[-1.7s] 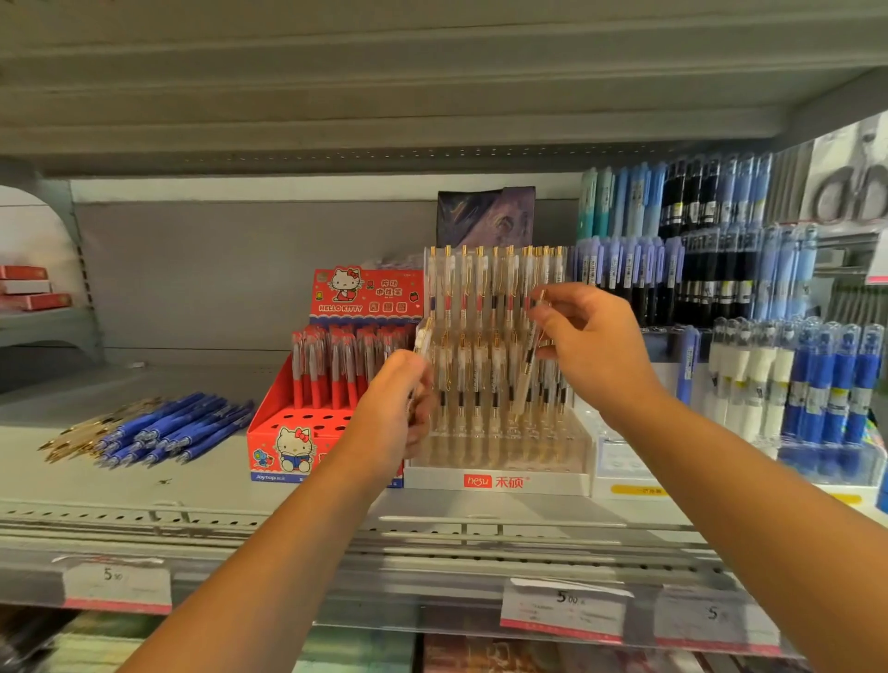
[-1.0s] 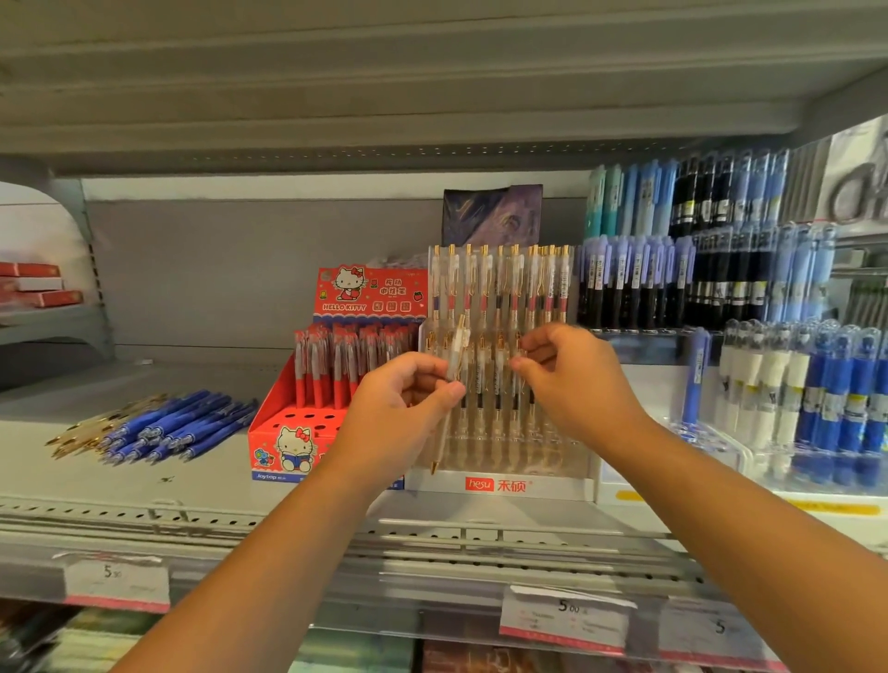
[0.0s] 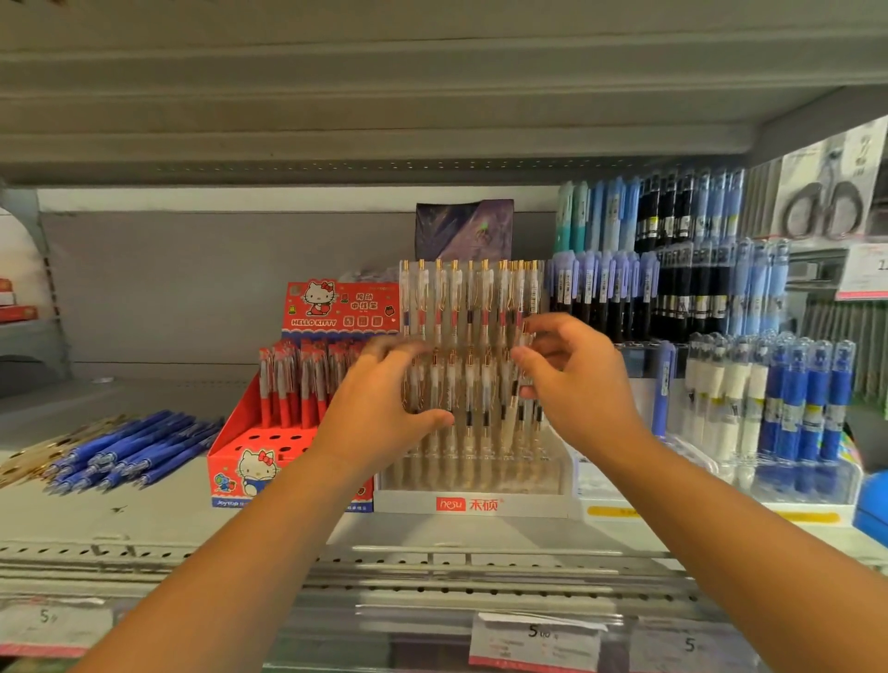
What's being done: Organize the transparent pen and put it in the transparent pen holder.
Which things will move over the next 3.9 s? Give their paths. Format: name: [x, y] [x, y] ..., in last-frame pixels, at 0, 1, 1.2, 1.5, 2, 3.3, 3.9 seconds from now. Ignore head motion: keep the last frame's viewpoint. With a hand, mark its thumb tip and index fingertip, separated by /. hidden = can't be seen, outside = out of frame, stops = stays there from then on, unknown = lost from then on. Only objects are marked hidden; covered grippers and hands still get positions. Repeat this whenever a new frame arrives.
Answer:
bunch of transparent gold-trimmed pens: [44, 452] [44, 452] [44, 452] [44, 452] [44, 452] [61, 462] [79, 461]
left hand: [456, 414]/[431, 337] [341, 403]/[333, 341] [196, 420]/[198, 371] outside/[18, 386] [13, 428]/[14, 427] [113, 450]/[82, 461] [118, 447]/[110, 457]
right hand: [517, 345]/[522, 319] [371, 388]/[372, 351] [247, 398]/[259, 367] [79, 406]/[116, 379] [56, 427]/[88, 417] [81, 455]/[129, 451] [85, 453]/[129, 456]

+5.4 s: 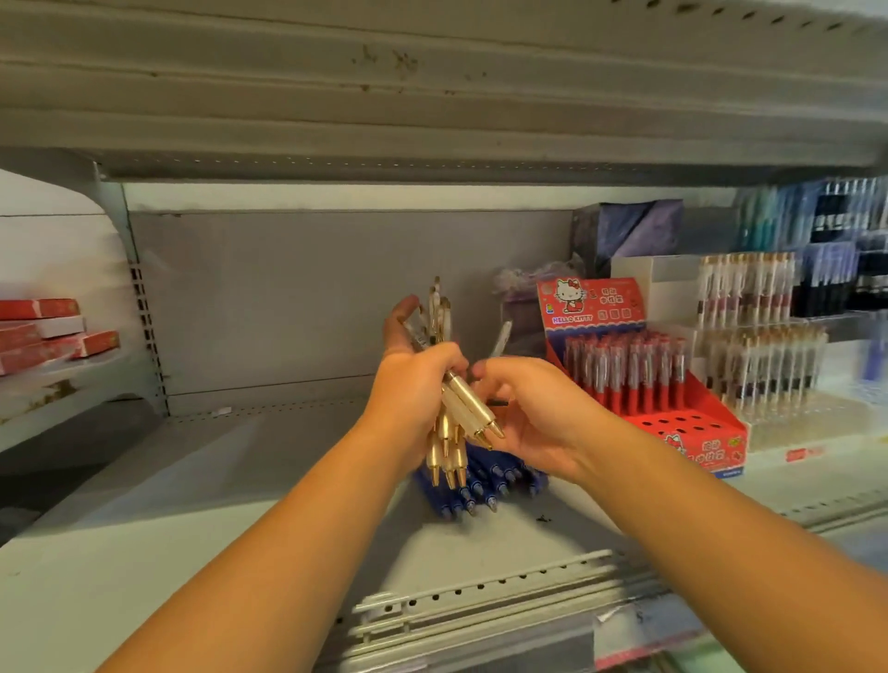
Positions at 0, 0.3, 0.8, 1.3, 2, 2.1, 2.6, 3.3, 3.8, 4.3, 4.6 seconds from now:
bunch of transparent gold-trimmed pens: [444, 393] [570, 412] outside outside outside outside outside [882, 372] [869, 377] outside [863, 383]
transparent gold-trimmed pen: [493, 365] [648, 402] outside outside [828, 345] [835, 346] [818, 380] hidden hidden hidden hidden
transparent gold-trimmed pen: hidden hidden hidden hidden hidden hidden hidden hidden hidden [846, 350] [828, 345]
left hand: [457, 368]/[427, 297] [584, 385]/[553, 308] outside/[879, 298] outside/[883, 272] [864, 362]/[829, 289] [868, 365]/[841, 293] [864, 369]/[836, 299] [857, 361]/[825, 306] [837, 367]/[826, 311] [872, 360]/[834, 307] [817, 352]/[825, 311]
right hand: [474, 403]/[468, 388] [637, 423]/[653, 402] outside outside [824, 324]/[825, 309] [825, 327]/[838, 313] [810, 363]/[816, 366] [844, 331]/[827, 325] [849, 334]/[845, 337] [840, 324]/[802, 334] [845, 315]/[826, 298]

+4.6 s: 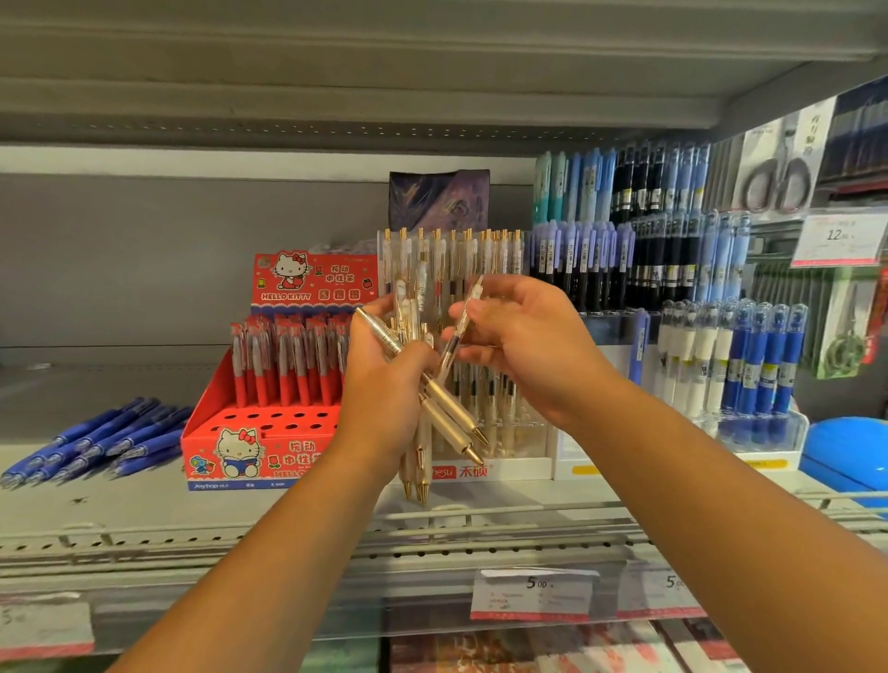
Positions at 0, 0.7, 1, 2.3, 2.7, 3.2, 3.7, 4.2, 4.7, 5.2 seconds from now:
bunch of transparent gold-trimmed pens: [416, 389] [413, 381] [411, 382] [376, 387] [342, 381] [311, 381] [316, 384] [326, 388] stops
transparent gold-trimmed pen: [455, 341] [548, 340] [534, 362] hidden hidden hidden hidden hidden hidden hidden
transparent gold-trimmed pen: hidden hidden hidden [392, 333] [420, 346] [405, 356] [392, 391] hidden hidden hidden
transparent gold-trimmed pen: hidden hidden hidden hidden hidden hidden hidden [335, 390] [368, 365] [405, 359]
left hand: [430, 349]/[417, 297] [429, 351]/[412, 293] [429, 354]/[411, 294] [401, 353]/[382, 303] [364, 343]/[340, 301] [335, 341]/[306, 292] [344, 346]/[316, 299] [350, 352]/[324, 302] [372, 343]/[322, 292] [349, 348]/[311, 295]
right hand: [467, 305]/[469, 283] [560, 306]/[568, 277] [533, 328]/[536, 300] [401, 344]/[391, 344] [453, 294]/[443, 280] [429, 297]/[422, 281] [379, 336]/[375, 322] [353, 405]/[353, 368] [373, 397]/[373, 354] [399, 362]/[405, 341]

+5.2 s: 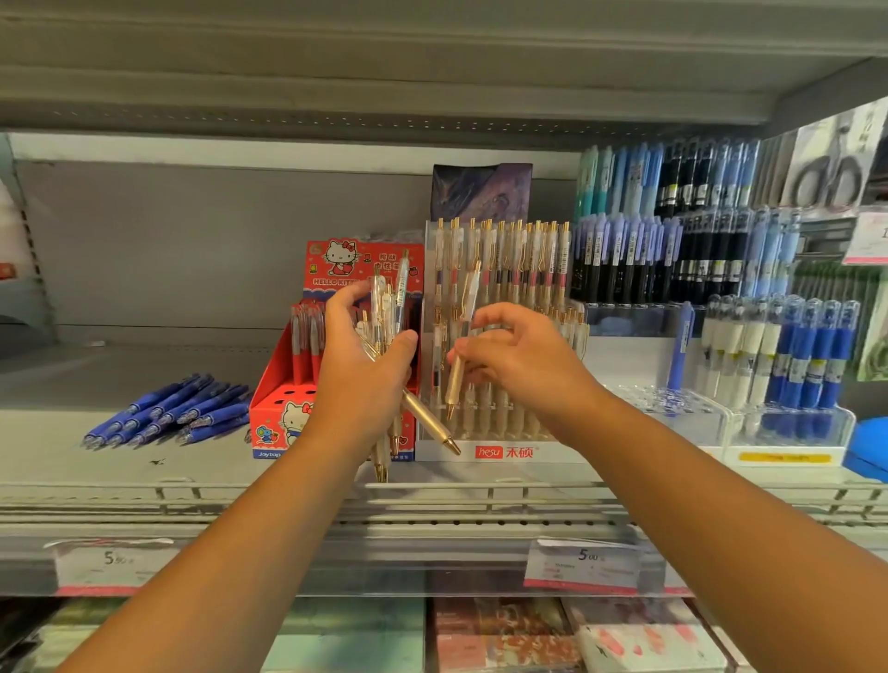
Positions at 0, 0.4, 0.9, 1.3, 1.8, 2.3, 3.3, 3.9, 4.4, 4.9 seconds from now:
bunch of transparent gold-trimmed pens: [386, 369] [386, 371] [386, 371] [387, 372] [396, 372] [405, 376] [387, 371] stops
transparent gold-trimmed pen: [462, 341] [477, 328] [462, 342] [459, 363] hidden hidden hidden hidden hidden hidden
transparent gold-trimmed pen: hidden hidden hidden hidden [416, 316] [444, 326] [471, 368] hidden hidden hidden
transparent gold-trimmed pen: [408, 397] [409, 398] [409, 399] [409, 400] [414, 402] [422, 416] [411, 401] [412, 396] [418, 382] [496, 339]
left hand: [409, 329]/[377, 278] [411, 330]/[376, 279] [411, 328]/[378, 279] [414, 329]/[377, 279] [432, 325]/[399, 273] [437, 336]/[421, 288] [414, 329]/[390, 281] [417, 327]/[390, 273] [425, 304]/[361, 264] [422, 327]/[372, 273]
right hand: [457, 343]/[462, 324] [473, 336]/[493, 242] [457, 354]/[466, 265] [452, 336]/[454, 295] [447, 320]/[466, 288] [454, 298]/[454, 290] [458, 346]/[474, 320] [406, 400]/[413, 382] [423, 394]/[408, 367] [498, 318]/[482, 328]

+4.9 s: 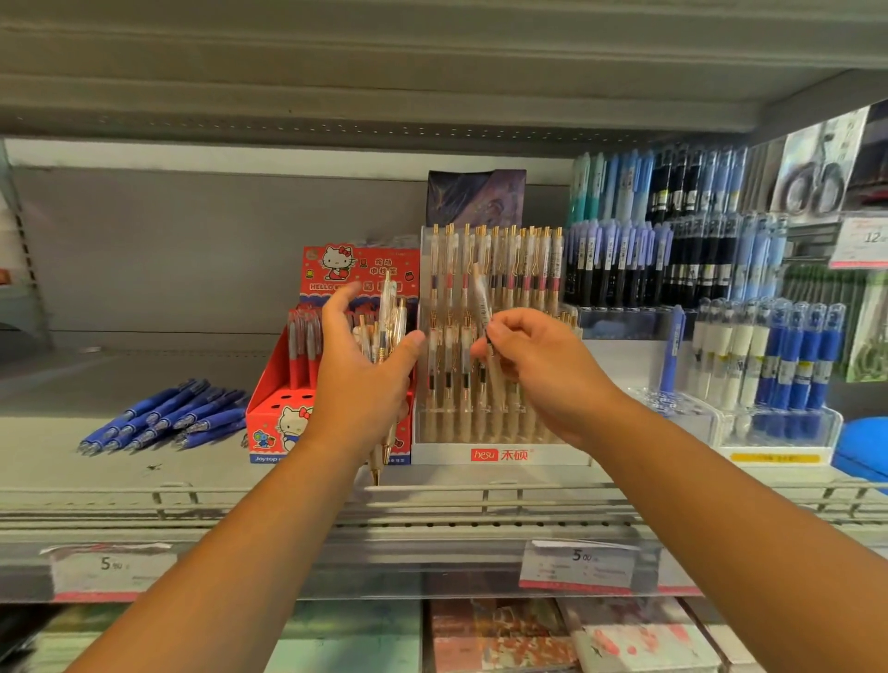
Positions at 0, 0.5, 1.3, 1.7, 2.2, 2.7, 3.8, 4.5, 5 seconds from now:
bunch of transparent gold-trimmed pens: [384, 372] [382, 373] [389, 374] [399, 376] [390, 376] [389, 372] [402, 370] stops
transparent gold-trimmed pen: hidden hidden hidden [415, 369] [440, 355] [525, 339] hidden hidden hidden
transparent gold-trimmed pen: hidden hidden hidden hidden hidden hidden hidden [462, 354] [550, 343]
left hand: [417, 331]/[367, 278] [417, 330]/[376, 279] [401, 314]/[394, 287] [419, 318]/[422, 298] [409, 318]/[419, 299] [404, 317]/[414, 299] [426, 343]/[435, 306] [436, 349]/[451, 320] [435, 347]/[442, 316]
right hand: [492, 322]/[477, 332] [487, 336]/[497, 318] [475, 364]/[506, 296] [429, 326]/[423, 308] [460, 299]/[455, 307] [530, 284]/[545, 270] [483, 318]/[484, 308] [492, 317]/[490, 303] [565, 295]/[572, 275]

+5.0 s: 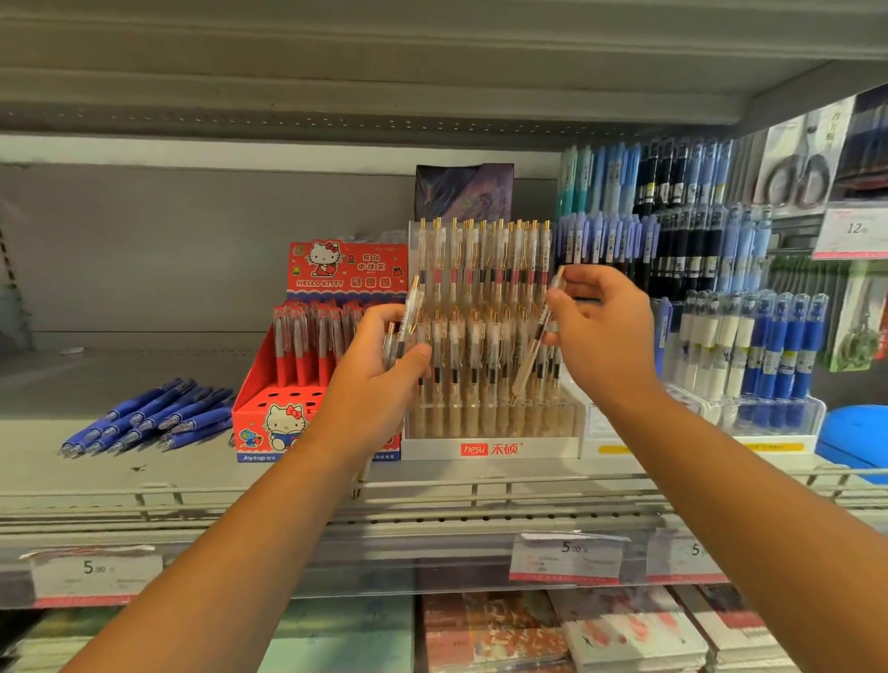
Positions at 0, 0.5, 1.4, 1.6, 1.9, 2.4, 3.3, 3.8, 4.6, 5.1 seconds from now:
bunch of transparent gold-trimmed pens: [395, 369] [391, 367] [387, 403] [394, 400] [389, 385] [387, 388] [418, 388] [418, 392] [425, 382] [435, 385]
transparent gold-trimmed pen: [538, 337] [519, 369] hidden hidden hidden hidden hidden hidden hidden hidden
transparent gold-trimmed pen: hidden hidden [429, 338] [444, 332] [515, 331] [547, 343] hidden hidden hidden hidden
transparent gold-trimmed pen: hidden hidden hidden hidden hidden hidden hidden [439, 388] [566, 339] [544, 370]
left hand: [422, 343]/[429, 311] [418, 339]/[427, 307] [409, 355]/[428, 337] [414, 341]/[433, 345] [407, 323]/[425, 318] [397, 352]/[425, 347] [439, 353]/[453, 337] [449, 358]/[446, 355] [424, 342]/[438, 338] [434, 351]/[444, 336]
right hand: [553, 288]/[560, 268] [504, 332]/[510, 315] [433, 300]/[426, 288] [449, 293]/[458, 265] [514, 291]/[531, 263] [541, 301]/[566, 275] [496, 325]/[504, 301] [458, 338]/[459, 332] [576, 287]/[587, 274] [535, 328]/[547, 315]

